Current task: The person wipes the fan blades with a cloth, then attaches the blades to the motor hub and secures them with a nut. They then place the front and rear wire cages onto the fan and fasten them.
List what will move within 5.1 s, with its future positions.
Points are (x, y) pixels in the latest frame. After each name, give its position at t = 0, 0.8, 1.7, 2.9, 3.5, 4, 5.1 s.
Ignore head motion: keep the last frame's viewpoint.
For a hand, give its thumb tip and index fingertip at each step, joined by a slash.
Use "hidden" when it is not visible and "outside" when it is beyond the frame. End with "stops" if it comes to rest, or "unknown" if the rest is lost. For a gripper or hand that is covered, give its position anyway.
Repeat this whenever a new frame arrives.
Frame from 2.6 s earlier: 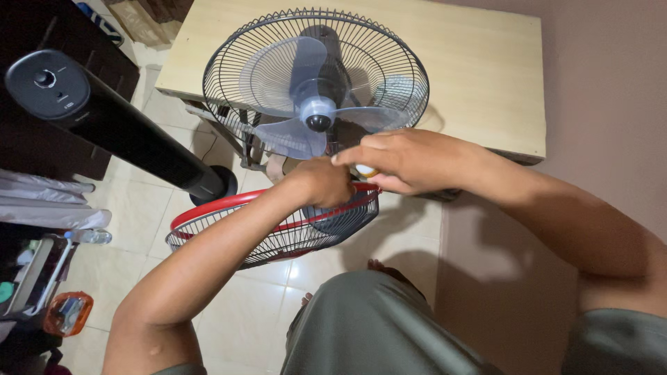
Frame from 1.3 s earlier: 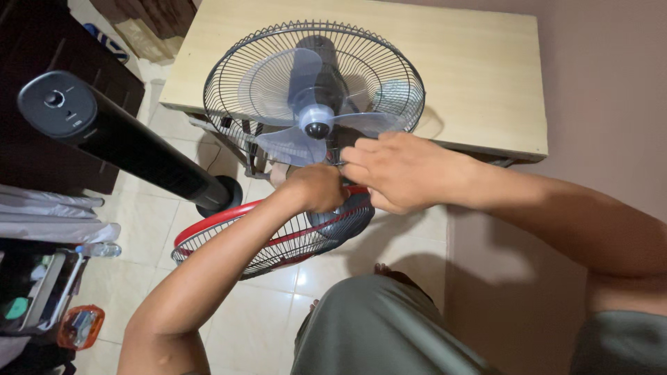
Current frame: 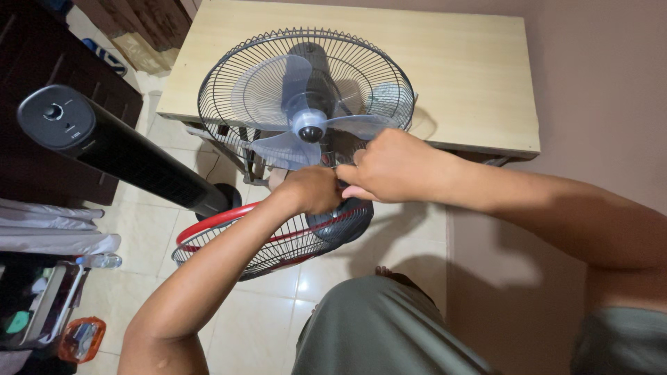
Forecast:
wire fan cage with red rim: (279, 240) (279, 239) (310, 224) (329, 208) (325, 206) (315, 209) (329, 183)
yellow and white screwdriver: hidden hidden (528, 43) (400, 109) (389, 105) stops
left hand: (345, 198)/(334, 195) (338, 196)/(336, 193) (313, 202)/(286, 215) (316, 189)/(295, 208) (316, 178)/(294, 194) (294, 164)/(277, 186) (206, 154)/(218, 133)
right hand: (354, 198)/(365, 174) (346, 200)/(359, 174) (559, 54)/(539, 60) (402, 113)/(415, 99) (398, 178)/(398, 179) (407, 168)/(411, 179) (453, 144)/(443, 151)

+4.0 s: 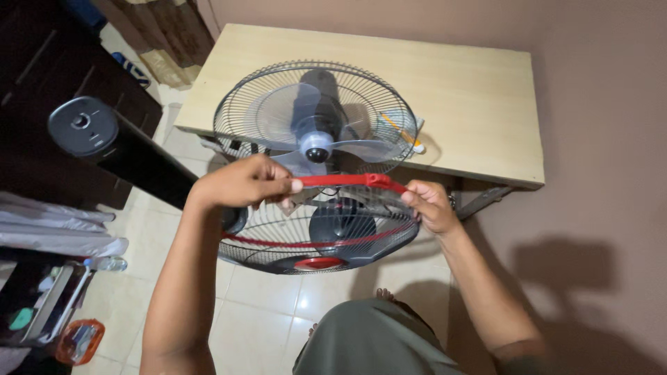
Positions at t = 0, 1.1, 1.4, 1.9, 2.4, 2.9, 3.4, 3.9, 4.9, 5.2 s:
wire fan cage with red rim: (316, 229) (330, 205) (349, 179) (351, 149) (351, 137) (345, 136) (342, 138) (349, 137) (369, 116) (380, 114)
left hand: (299, 185)/(281, 204) (217, 171)/(230, 151) (202, 179)/(215, 161) (223, 194)/(235, 180) (232, 204)/(247, 185) (239, 203)/(248, 187) (223, 204)/(239, 182) (217, 201)/(239, 179) (220, 207)/(248, 207) (223, 207)/(250, 198)
right hand: (407, 196)/(410, 206) (452, 175)/(443, 181) (485, 165)/(471, 177) (494, 153)/(481, 175) (496, 155)/(477, 175) (489, 163)/(471, 181) (485, 170)/(470, 182) (483, 170)/(464, 184) (417, 186)/(396, 177) (418, 184)/(401, 181)

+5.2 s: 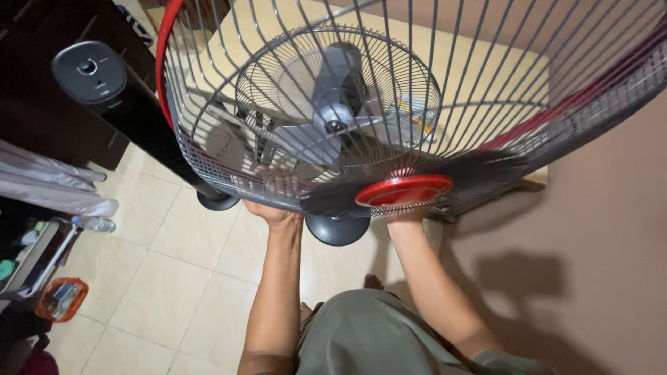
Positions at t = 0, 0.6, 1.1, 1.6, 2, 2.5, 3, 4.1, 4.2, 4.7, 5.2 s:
wire fan cage with red rim: (406, 99) (375, 103) (360, 111) (352, 127) (346, 129) (347, 132) (353, 126) (356, 131) (358, 129) (323, 167) (339, 204)
left hand: (235, 180)/(265, 173) (233, 182)/(262, 185) (225, 190)/(253, 198) (217, 193)/(250, 210) (214, 193)/(245, 210) (215, 196)/(241, 211) (218, 198)/(244, 193) (218, 195)/(249, 203) (220, 192)/(251, 210) (241, 189)/(263, 192) (210, 166)/(227, 155)
right hand: (433, 177)/(416, 172) (481, 167)/(473, 151) (507, 166)/(492, 157) (544, 163)/(509, 176) (527, 162)/(499, 156) (564, 164)/(523, 162) (594, 167)/(536, 168) (581, 176)/(525, 180) (574, 174)/(529, 165) (482, 195)/(460, 193) (445, 213)/(457, 209)

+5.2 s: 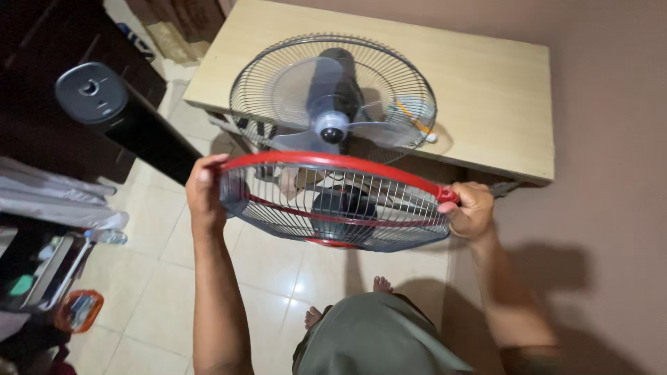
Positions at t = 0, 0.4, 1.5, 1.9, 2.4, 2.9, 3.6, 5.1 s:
wire fan cage with red rim: (333, 204) (343, 215) (437, 189) (554, 134) (583, 96) (580, 70) (531, 90) (541, 94)
left hand: (207, 171)/(224, 160) (270, 169)/(261, 174) (363, 150)/(340, 171) (556, 55)/(487, 81) outside outside (539, 8)/(507, 21) (541, 3)/(502, 30)
right hand: (439, 209)/(452, 205) (441, 210)/(441, 201) (573, 165)/(560, 172) outside outside outside (614, 156)/(596, 150) (534, 173)/(519, 154)

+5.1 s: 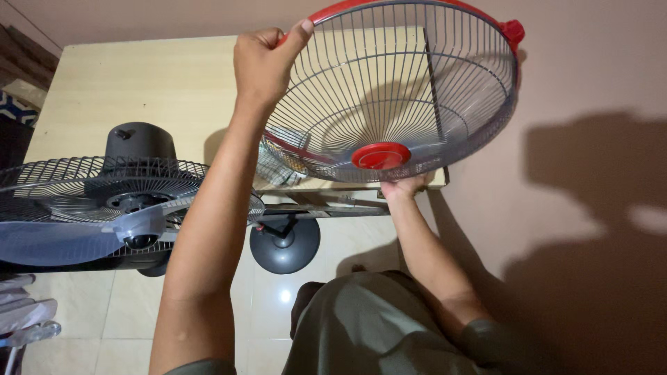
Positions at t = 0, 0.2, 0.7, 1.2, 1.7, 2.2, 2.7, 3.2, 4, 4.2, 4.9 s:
wire fan cage with red rim: (388, 96) (388, 96) (380, 99) (387, 88) (407, 83) (392, 92) (393, 98) (387, 101) (382, 104) stops
left hand: (305, 24)/(281, 68) (306, 28)/(284, 74) (307, 33)/(281, 81) (296, 17)/(276, 66) (276, 23)/(264, 71) (276, 49)/(264, 88) (287, 59)/(273, 95) (283, 61)/(273, 96) (277, 56)/(265, 93) (282, 58)/(270, 94) (284, 61)/(277, 94)
right hand: (430, 162)/(410, 143) (434, 162)/(416, 143) (437, 144)/(425, 133) (453, 150)/(433, 132) (458, 137)/(441, 125) (476, 131)/(464, 111) (477, 141)/(465, 124) (482, 138)/(474, 129) (515, 89)/(496, 85) (502, 61)/(489, 64) (489, 57)/(481, 67)

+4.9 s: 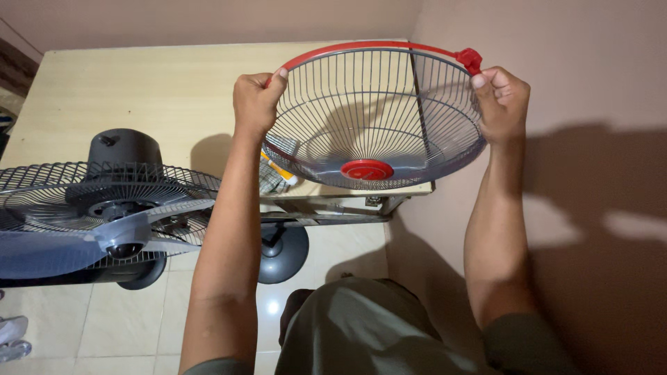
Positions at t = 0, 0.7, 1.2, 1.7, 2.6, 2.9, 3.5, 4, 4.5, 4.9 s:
wire fan cage with red rim: (373, 118) (376, 117) (380, 116) (380, 116) (416, 72) (381, 114) (192, 225) (152, 234) (99, 275) (103, 265)
left hand: (284, 70)/(275, 102) (288, 66)/(275, 100) (303, 62)/(298, 87) (261, 95)/(278, 108) (117, 44)/(150, 3) (34, 153)/(69, 95) (44, 270)/(57, 259) (44, 290)/(34, 267) outside outside
right hand: (478, 76)/(471, 84) (478, 76)/(465, 76) (484, 73)/(476, 79) (484, 72)/(481, 91) (595, 174)/(570, 196) (588, 270)/(547, 281) (510, 265)/(452, 275) (439, 251)/(386, 266) (441, 258)/(397, 286) (430, 224)/(388, 250)

